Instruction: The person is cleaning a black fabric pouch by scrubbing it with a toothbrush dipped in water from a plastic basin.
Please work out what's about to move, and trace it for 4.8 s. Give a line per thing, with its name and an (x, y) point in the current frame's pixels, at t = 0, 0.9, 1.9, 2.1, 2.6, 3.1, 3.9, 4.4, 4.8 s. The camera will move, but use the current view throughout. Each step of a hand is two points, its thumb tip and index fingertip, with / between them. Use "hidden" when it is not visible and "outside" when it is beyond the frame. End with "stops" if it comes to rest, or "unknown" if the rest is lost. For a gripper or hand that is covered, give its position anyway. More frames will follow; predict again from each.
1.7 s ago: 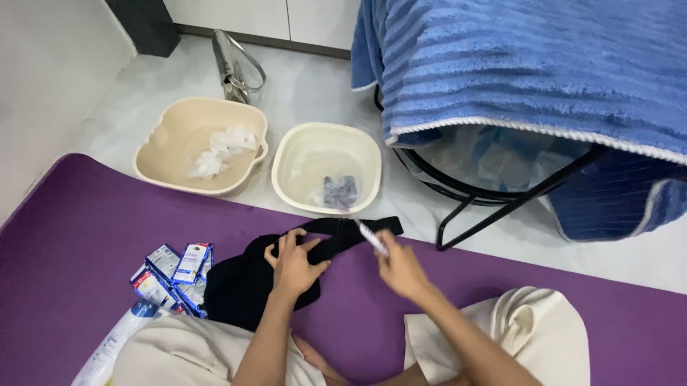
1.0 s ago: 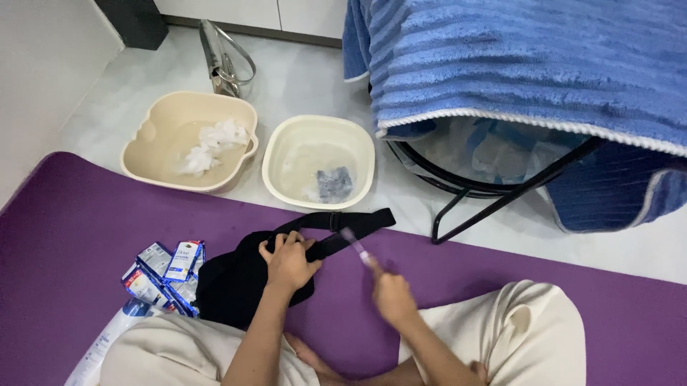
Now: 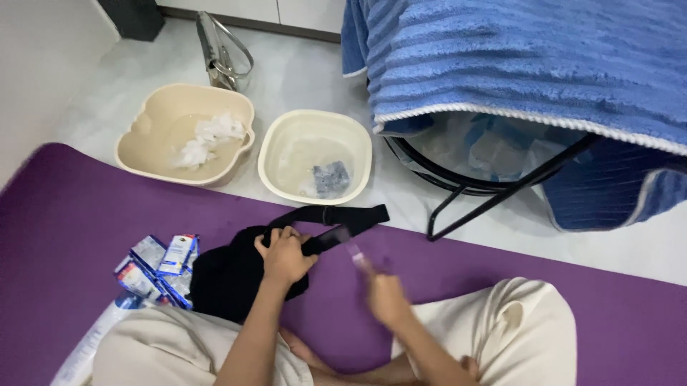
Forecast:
purple and white toothbrush: (359, 258) (359, 262) (345, 264) (341, 271) (354, 256) (342, 268) (384, 248) stops
left hand: (313, 257)/(307, 238) (313, 256)/(306, 237) (310, 260)/(303, 242) (311, 259)/(304, 239) (311, 260)/(304, 241) (309, 261)/(301, 240) (305, 262)/(303, 246) (323, 257)/(310, 240) (349, 238)/(340, 234)
right hand: (374, 285)/(362, 260) (375, 296)/(365, 275) (363, 291)/(351, 264) (362, 303)/(351, 274) (370, 290)/(368, 290) (361, 295)/(347, 270) (394, 279)/(389, 264) (390, 271)/(386, 263) (391, 271)/(384, 250)

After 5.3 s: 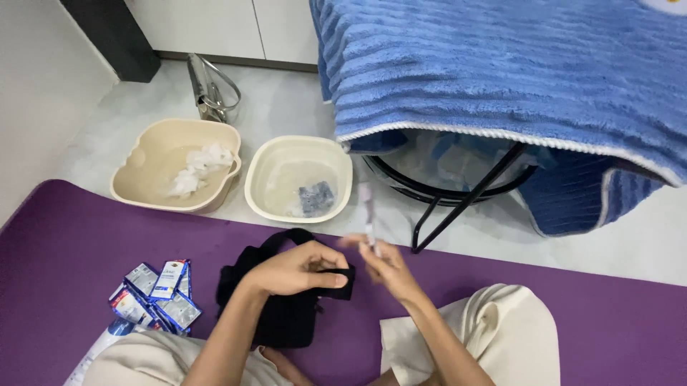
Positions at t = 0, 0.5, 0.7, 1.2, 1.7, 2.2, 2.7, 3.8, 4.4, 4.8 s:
purple and white toothbrush: (369, 223) (391, 225) (378, 225) (382, 216) (381, 221) (367, 199) (302, 191) (341, 226) (376, 272) (366, 282)
black fabric pouch with strap: (274, 298) (269, 310) (282, 318) (266, 312) stops
left hand: (341, 283)/(347, 285) (288, 271)/(291, 277) (314, 266)/(311, 268) (323, 273)/(321, 275) (319, 278)/(318, 280) (322, 287)/(327, 286) (331, 283)/(332, 291) (330, 280)/(325, 274) (317, 282)/(320, 290) (316, 284)/(320, 293)
right hand: (356, 239)/(361, 265) (383, 250)/(403, 260) (387, 241)/(398, 241) (385, 230)/(395, 229) (382, 233)/(389, 225) (366, 210)/(373, 205) (307, 199)/(306, 197) (363, 243)/(355, 234) (393, 293)/(388, 285) (387, 308)/(387, 311)

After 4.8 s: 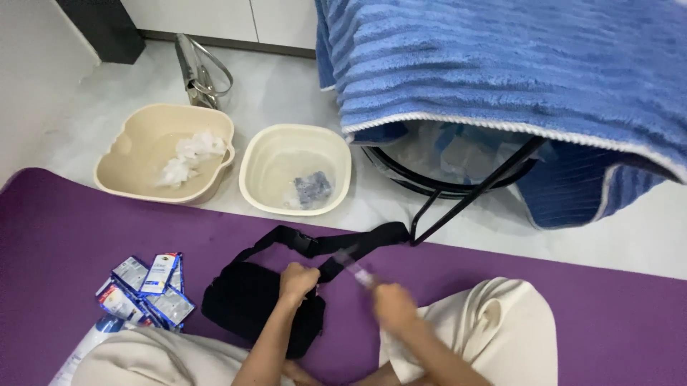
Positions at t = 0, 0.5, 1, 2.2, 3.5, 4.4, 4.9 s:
purple and white toothbrush: (362, 276) (378, 273) (357, 288) (352, 289) (356, 277) (364, 286) (395, 264)
right hand: (383, 302)/(383, 304) (395, 299)/(396, 305) (383, 310)/(386, 315) (372, 309)/(374, 312) (373, 300)/(371, 305) (390, 306)/(394, 312) (410, 281)/(409, 273)

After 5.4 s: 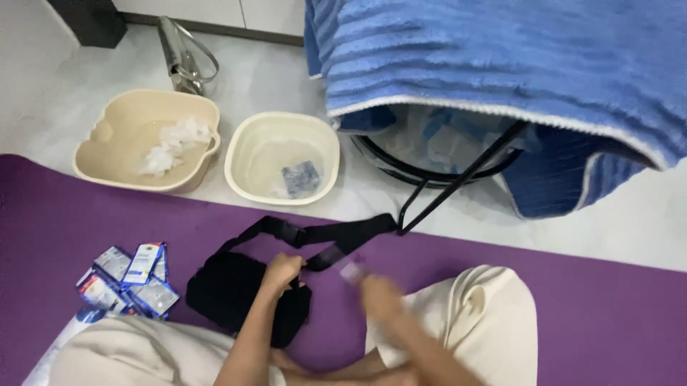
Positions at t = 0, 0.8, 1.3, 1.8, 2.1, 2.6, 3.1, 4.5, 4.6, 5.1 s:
purple and white toothbrush: (351, 272) (335, 282) (343, 283) (360, 278) (342, 280) (359, 269) (335, 286) (374, 252) (376, 247) (357, 223)
black fabric pouch with strap: (249, 295) (251, 294) (252, 294) (251, 296) (250, 293) (250, 296) (250, 293) (234, 285) (238, 286) (244, 291)
left hand: (303, 261)/(302, 266) (302, 268)/(304, 272) (299, 267)/(301, 273) (300, 267)/(300, 273) (300, 266)/(301, 272) (301, 269)/(297, 274) (294, 266)/(297, 267) (335, 254)/(328, 245) (337, 252)/(334, 249) (372, 270)/(380, 268)
right hand: (370, 293)/(371, 296) (350, 300)/(346, 294) (356, 291)/(367, 309) (382, 296)/(380, 294) (357, 294)/(354, 281) (371, 287)/(376, 291) (348, 302)/(351, 310) (382, 267)/(381, 262) (382, 265)/(383, 261) (356, 239)/(352, 244)

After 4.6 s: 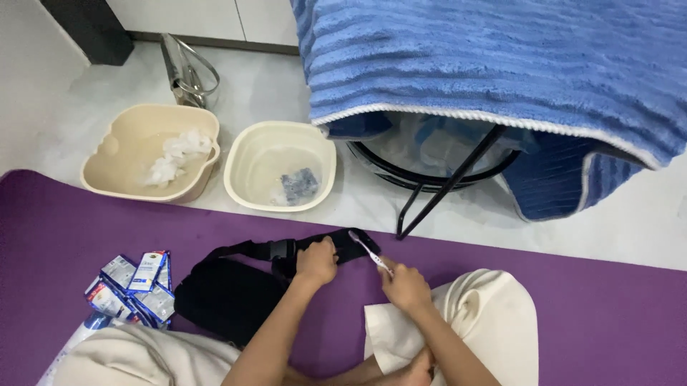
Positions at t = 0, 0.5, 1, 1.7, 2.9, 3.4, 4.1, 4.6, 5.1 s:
purple and white toothbrush: (374, 255) (351, 231) (355, 222) (327, 194) (332, 211) (316, 279) (363, 261) (341, 276) (355, 272)
left hand: (334, 260)/(332, 258) (364, 280)/(372, 277) (299, 269)/(293, 266) (294, 262)/(296, 264) (294, 263)/(294, 262) (285, 262)/(290, 262) (287, 264)/(293, 263) (285, 262)/(289, 263) (282, 260)/(287, 259)
right hand: (379, 273)/(381, 269) (349, 248)/(347, 253) (367, 236)/(374, 242) (333, 211)/(334, 202) (348, 231)/(348, 218) (330, 312)/(326, 282) (369, 303)/(373, 263) (357, 315)/(351, 279) (363, 311)/(365, 277)

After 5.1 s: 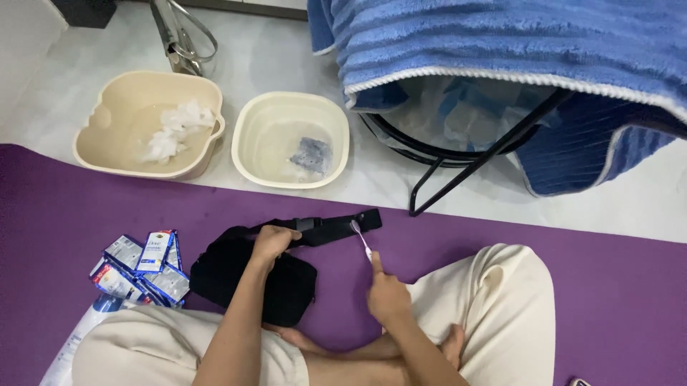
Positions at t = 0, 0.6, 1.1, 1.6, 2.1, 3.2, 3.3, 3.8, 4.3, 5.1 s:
purple and white toothbrush: (367, 249) (368, 255) (355, 251) (367, 254) (355, 253) (336, 260) (343, 257) (342, 259) (325, 260) (338, 255)
right hand: (377, 287)/(377, 254) (375, 297)/(378, 260) (366, 291)/(365, 256) (376, 291)/(376, 259) (364, 283)/(363, 258) (357, 297)/(349, 261) (362, 293)/(355, 258) (361, 298)/(353, 265) (344, 291)/(334, 264) (360, 290)/(349, 258)

